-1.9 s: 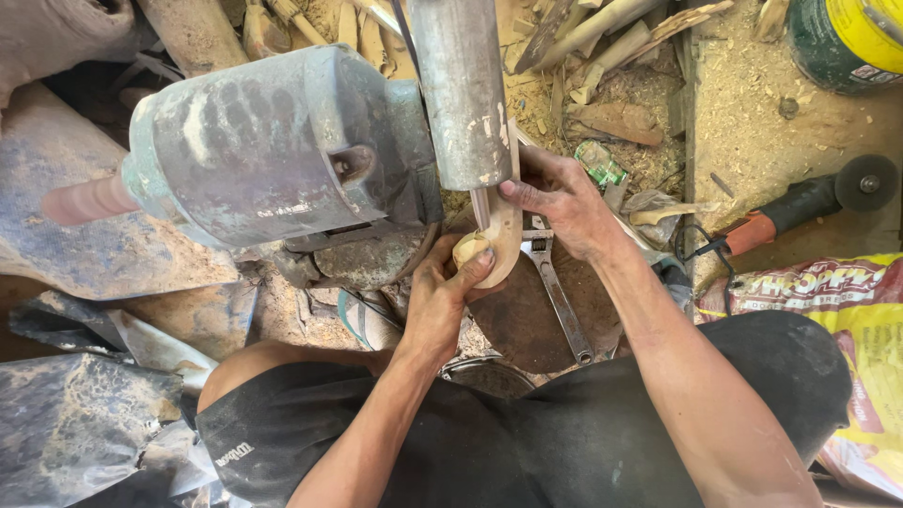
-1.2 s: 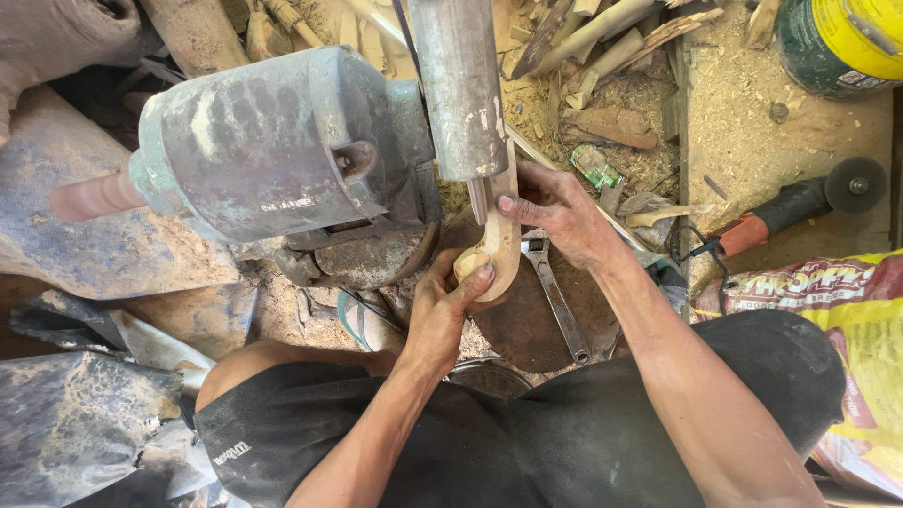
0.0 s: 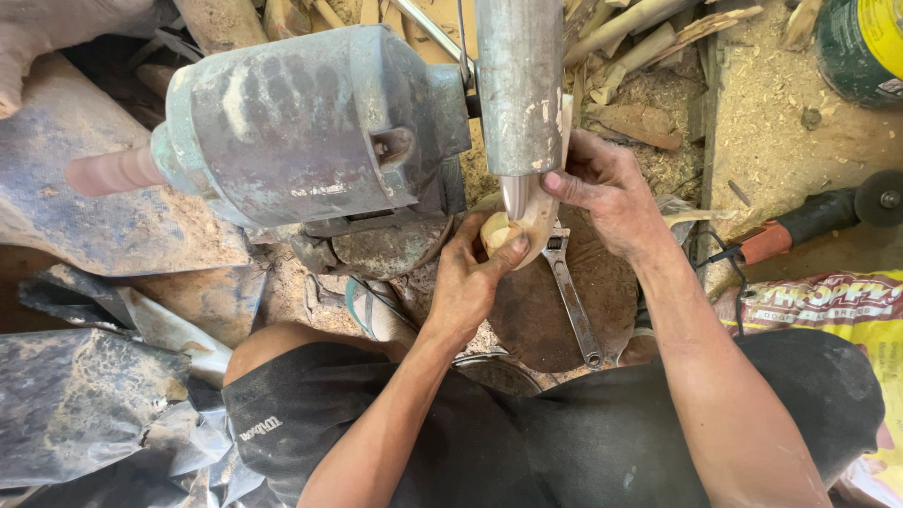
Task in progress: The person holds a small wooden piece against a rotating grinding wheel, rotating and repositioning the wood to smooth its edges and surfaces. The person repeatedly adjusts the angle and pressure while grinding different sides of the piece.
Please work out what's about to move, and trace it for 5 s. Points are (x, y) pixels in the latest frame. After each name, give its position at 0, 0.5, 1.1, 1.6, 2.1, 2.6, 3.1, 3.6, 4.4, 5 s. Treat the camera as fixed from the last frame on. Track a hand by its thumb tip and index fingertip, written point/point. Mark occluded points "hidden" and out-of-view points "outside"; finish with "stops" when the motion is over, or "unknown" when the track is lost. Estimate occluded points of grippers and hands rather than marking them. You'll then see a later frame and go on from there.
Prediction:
curved wooden handle piece: (542, 205) (539, 210) (532, 217) (529, 225) (527, 239) (542, 221) (534, 220) (528, 231) (541, 279) (513, 315)
left hand: (525, 242)/(506, 213) (522, 237)/(509, 211) (515, 246)/(504, 225) (512, 253)/(504, 236) (511, 274)/(504, 255) (528, 262)/(509, 236) (514, 240)/(510, 228) (513, 262)/(512, 248) (504, 287)/(479, 256) (495, 288)/(499, 266)
right hand: (548, 186)/(538, 140) (538, 185)/(528, 134) (528, 194)/(516, 151) (528, 193)/(517, 164) (527, 219)/(517, 179) (552, 212)/(544, 163) (534, 197)/(521, 161) (530, 219)/(520, 173) (598, 282)/(600, 246) (568, 312)/(551, 308)

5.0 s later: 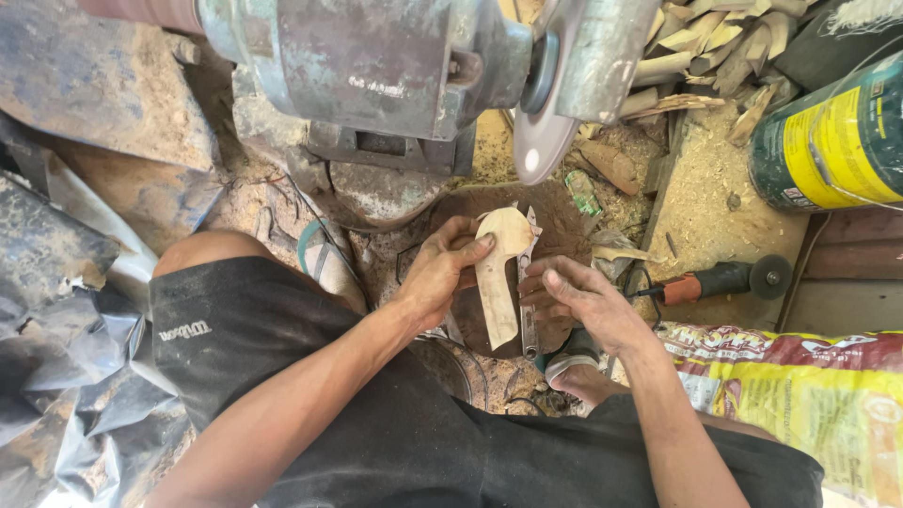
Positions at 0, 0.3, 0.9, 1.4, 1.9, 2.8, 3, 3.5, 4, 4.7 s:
curved wooden handle piece: (495, 271) (501, 277) (560, 255) (567, 230) (523, 252) (548, 250) (549, 236) (568, 219) (618, 203) (606, 172)
left hand: (490, 239)/(490, 227) (489, 235)/(515, 232) (528, 249)/(560, 268) (525, 244)/(536, 239) (496, 222)/(497, 211) (570, 280)/(564, 270) (573, 264)/(563, 255) (598, 257)/(573, 220) (619, 171)/(626, 173) (607, 153)/(592, 149)
right hand: (547, 276)/(527, 276) (556, 260)/(528, 257) (594, 216)/(582, 204) (615, 184)/(594, 165) (560, 287)/(549, 252) (565, 211)/(546, 197) (559, 191)/(542, 183) (625, 195)/(610, 185) (652, 189)/(654, 191) (641, 129)/(637, 146)

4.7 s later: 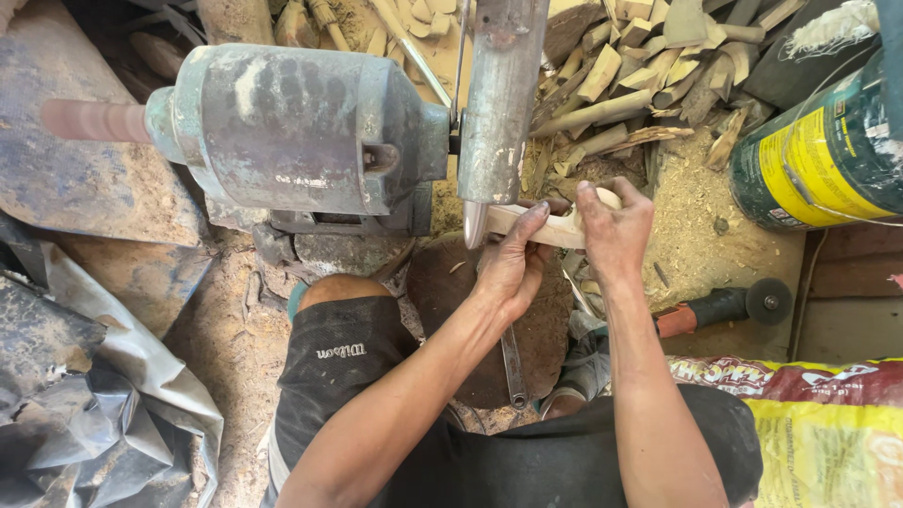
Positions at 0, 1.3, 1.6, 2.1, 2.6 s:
right hand: (582, 183)/(583, 198) (569, 161)/(570, 165) (569, 168)/(571, 176) stops

